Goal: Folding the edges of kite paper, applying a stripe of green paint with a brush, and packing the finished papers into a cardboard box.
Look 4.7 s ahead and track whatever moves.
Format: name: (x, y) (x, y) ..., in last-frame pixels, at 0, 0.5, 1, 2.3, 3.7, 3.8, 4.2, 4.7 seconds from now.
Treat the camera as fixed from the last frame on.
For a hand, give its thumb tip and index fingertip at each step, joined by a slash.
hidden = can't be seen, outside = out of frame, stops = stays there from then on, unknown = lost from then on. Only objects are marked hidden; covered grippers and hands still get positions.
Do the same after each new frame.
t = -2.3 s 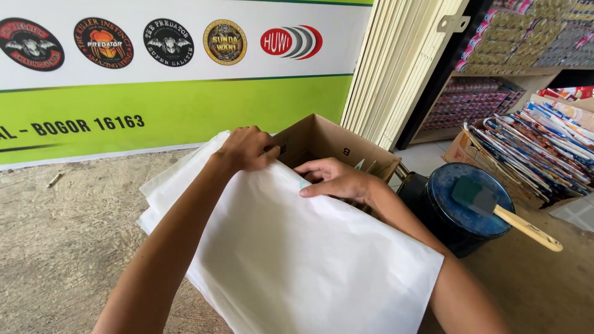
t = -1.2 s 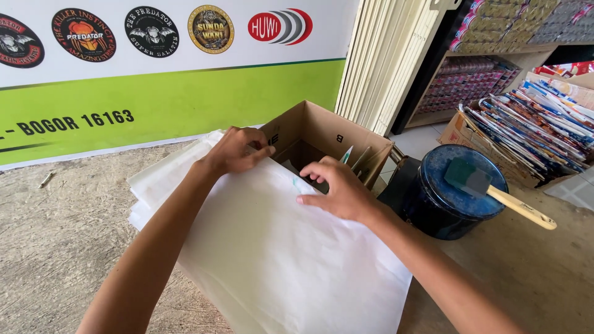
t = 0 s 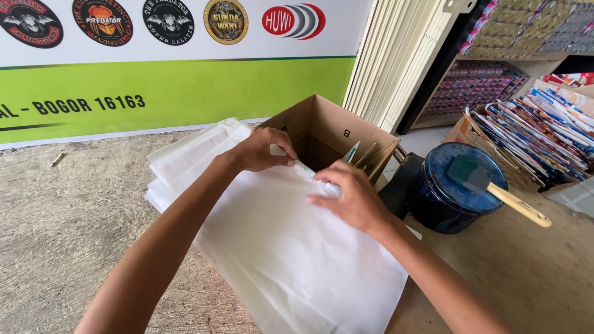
white kite paper sheet with green smudge: (288, 229) (287, 228) (284, 229) (286, 227) (311, 205) (329, 191) (331, 171) (318, 141)
left hand: (295, 164)/(298, 159) (300, 166)/(301, 160) (303, 169)/(305, 165) (303, 170)/(309, 164) (293, 154)/(314, 137) (303, 143)/(323, 130) (313, 129)/(327, 114) (306, 154)/(332, 120)
right hand: (309, 196)/(313, 180) (298, 245)/(301, 234) (300, 234)/(301, 237) (303, 240)/(300, 230) (346, 155)/(346, 149) (336, 166)/(352, 134) (335, 168)/(347, 123) (342, 158)/(351, 156)

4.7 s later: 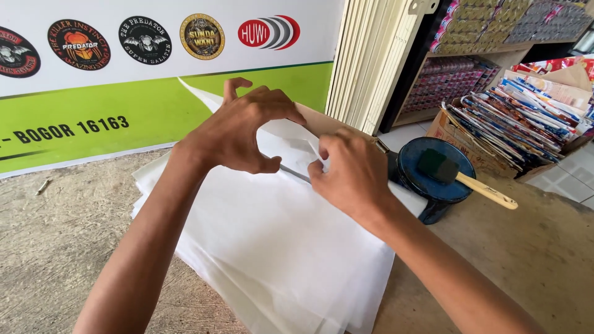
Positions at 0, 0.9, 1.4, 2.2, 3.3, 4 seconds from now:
white kite paper sheet with green smudge: (292, 148) (281, 141) (283, 152) (315, 155) (378, 151) (362, 164)
left hand: (282, 162)/(303, 128) (290, 199)/(300, 190) (299, 198)/(311, 186) (301, 199)/(302, 190) (303, 208)/(300, 197) (286, 116)/(284, 107)
right hand: (318, 162)/(327, 159) (322, 144)/(327, 154) (334, 142)/(336, 161) (334, 118)/(358, 122) (426, 63)/(466, 101) (412, 168)/(440, 168)

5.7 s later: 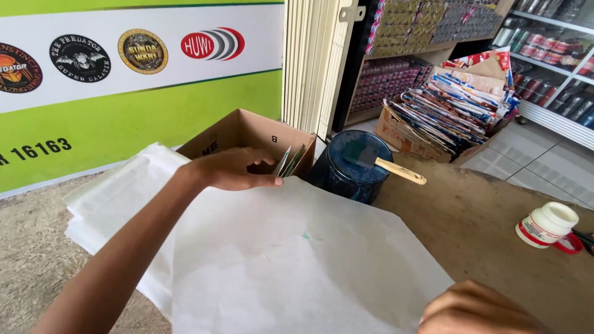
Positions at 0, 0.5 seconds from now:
white kite paper sheet with green smudge: (302, 260) (319, 273)
left hand: (282, 181)/(273, 176) (310, 188)/(301, 184)

